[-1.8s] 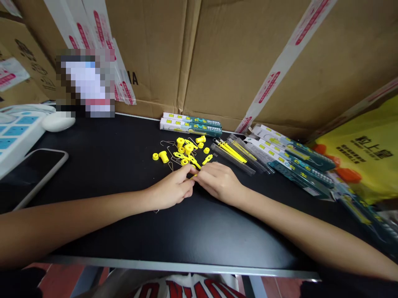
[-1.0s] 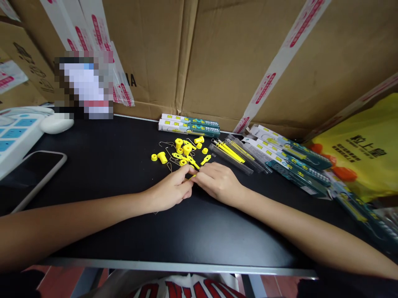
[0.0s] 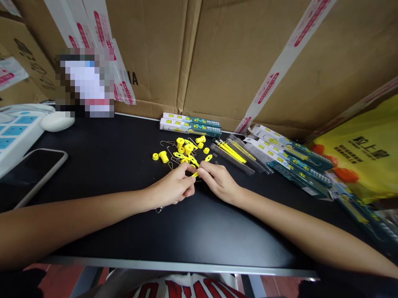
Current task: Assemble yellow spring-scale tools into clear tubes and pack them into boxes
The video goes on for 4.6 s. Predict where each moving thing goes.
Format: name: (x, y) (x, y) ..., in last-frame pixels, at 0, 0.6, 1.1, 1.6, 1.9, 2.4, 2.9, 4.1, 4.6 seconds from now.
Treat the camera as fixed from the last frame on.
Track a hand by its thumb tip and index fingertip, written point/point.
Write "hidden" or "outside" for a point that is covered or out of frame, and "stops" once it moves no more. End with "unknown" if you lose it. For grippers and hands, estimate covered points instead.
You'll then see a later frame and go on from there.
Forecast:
yellow rod with spring and hook: (194, 175) (196, 178) (195, 179) (188, 174) (183, 171) (189, 151) (189, 147) (178, 173) (177, 183)
left hand: (195, 177)/(197, 176) (200, 181)/(204, 174) (207, 178)/(206, 174) (206, 171)/(206, 165) (188, 136)/(189, 142) (194, 147)/(194, 130) (198, 145)/(195, 144) (196, 153)/(188, 164) (200, 164)/(197, 165)
right hand: (197, 171)/(206, 181) (196, 179)/(208, 186) (198, 178)/(204, 182) (198, 182)/(200, 184) (202, 170)/(206, 179) (200, 169)/(196, 179) (198, 178)/(190, 184) (200, 168)/(198, 173) (208, 157)/(210, 158)

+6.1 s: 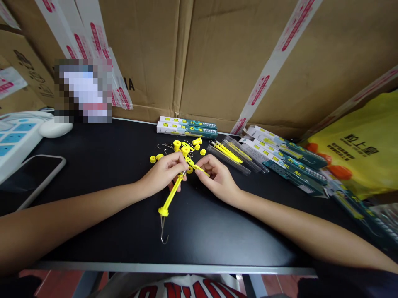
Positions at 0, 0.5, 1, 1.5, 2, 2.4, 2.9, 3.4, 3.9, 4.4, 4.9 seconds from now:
left hand: (190, 165)/(186, 170) (190, 167)/(186, 172) (192, 167)/(185, 169) (193, 166)/(185, 168) (192, 166)/(186, 169) (192, 166)/(186, 169) (194, 165)/(187, 167) (193, 166)/(187, 168) (196, 170)/(190, 172) (196, 174)/(193, 175) (197, 174)/(191, 178)
right hand: (195, 171)/(198, 171) (196, 172)/(198, 172) (195, 173)/(197, 172) (195, 173)/(196, 173) (195, 175)/(197, 178) (193, 179)/(194, 181) (192, 174)/(193, 172) (192, 175)/(197, 168) (191, 176)/(202, 173) (196, 170)/(205, 167) (200, 169)/(202, 164)

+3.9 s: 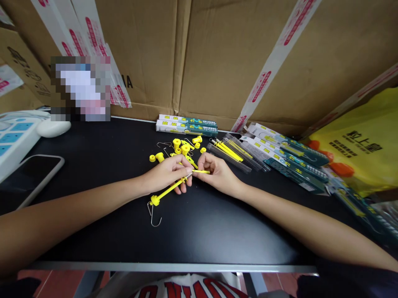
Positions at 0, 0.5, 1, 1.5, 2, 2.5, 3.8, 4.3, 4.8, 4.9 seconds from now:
yellow rod with spring and hook: (169, 190) (169, 188) (168, 191) (171, 189) (171, 190) (171, 191) (175, 184) (179, 186) (192, 177) (195, 173)
flat yellow slotted connector: (201, 171) (202, 166) (202, 169) (197, 158) (197, 158) (199, 160) (209, 155) (214, 150) (226, 137) (231, 133)
clear plastic tube: hidden hidden hidden (227, 152) (224, 146) (229, 128) (218, 148) (221, 143) (233, 131) (239, 126)
left hand: (196, 169)/(190, 171) (196, 172)/(193, 173) (197, 173)/(191, 177) (192, 165)/(187, 168) (193, 166)/(187, 169) (193, 166)/(187, 170) (195, 172)/(196, 149) (197, 174)/(196, 149) (197, 170)/(196, 162) (199, 170)/(198, 170)
right hand: (191, 175)/(203, 172) (196, 168)/(205, 165) (200, 168)/(202, 162) (228, 158)/(234, 152) (223, 155)/(232, 155) (218, 135)/(222, 139) (204, 155)/(203, 154) (206, 156)/(202, 157) (216, 144)/(213, 144) (220, 140)/(218, 141)

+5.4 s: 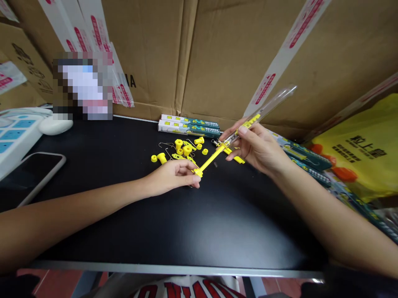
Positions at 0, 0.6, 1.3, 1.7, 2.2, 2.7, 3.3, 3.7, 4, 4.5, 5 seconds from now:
yellow rod with spring and hook: (211, 159) (211, 156) (211, 162) (211, 161) (210, 166) (209, 163) (190, 147) (175, 151) (170, 152) (163, 149) (165, 151)
flat yellow slotted connector: (251, 122) (249, 124) (250, 136) (250, 136) (243, 143) (242, 142) (227, 134) (214, 141) (208, 154) (203, 150) (203, 154)
clear plastic tube: (259, 115) (250, 124) (230, 150) (229, 150) (227, 154) (224, 153) (206, 141) (190, 147) (184, 153) (177, 149) (179, 152)
left hand: (202, 179)/(198, 175) (198, 174)/(190, 173) (198, 176)/(191, 177) (197, 174)/(192, 174) (195, 179)/(190, 181) (198, 174)/(197, 167) (176, 149)/(179, 154) (161, 154)/(163, 154) (158, 153)/(164, 151) (152, 145)/(158, 146) (153, 147)/(160, 150)
right hand: (237, 129)/(236, 131) (227, 134)/(228, 138) (207, 159)/(213, 161) (206, 159)/(212, 160) (203, 166)/(209, 169) (204, 161)/(206, 165) (216, 156)/(211, 151) (215, 169)/(216, 164) (219, 165)/(217, 164) (213, 159)/(218, 152) (212, 160)/(219, 155)

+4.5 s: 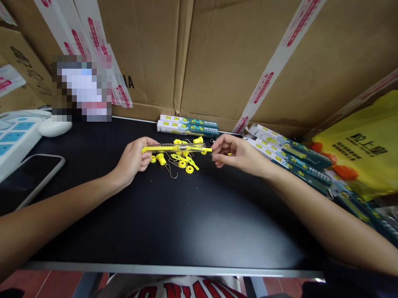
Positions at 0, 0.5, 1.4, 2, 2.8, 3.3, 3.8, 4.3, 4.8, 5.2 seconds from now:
flat yellow slotted connector: (201, 150) (201, 154) (201, 153) (202, 155) (196, 141) (195, 141) (196, 143) (198, 146) (197, 149) (196, 150)
yellow cylindrical end cap: (198, 141) (198, 141) (198, 141) (198, 141) (199, 139) (199, 138) (216, 146) (214, 147) (211, 148) (210, 149)
right hand: (211, 159)/(216, 151) (210, 160)/(217, 155) (208, 159)/(214, 154) (206, 159)/(210, 156) (211, 149)/(207, 143) (202, 142)/(198, 139) (215, 152)/(220, 146) (213, 154)/(218, 147) (210, 155)/(214, 149) (210, 157)/(214, 148)

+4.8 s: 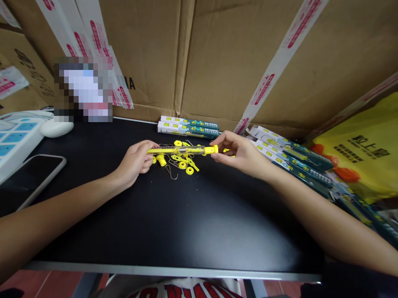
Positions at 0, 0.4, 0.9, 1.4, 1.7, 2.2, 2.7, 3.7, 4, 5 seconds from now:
right hand: (211, 157)/(214, 150) (211, 158)/(214, 150) (209, 161)/(211, 151) (210, 156)/(211, 152) (212, 150)/(214, 155) (211, 143)/(214, 163) (209, 144)/(213, 164) (214, 157)/(214, 151) (214, 157)/(211, 153) (213, 158)/(210, 155)

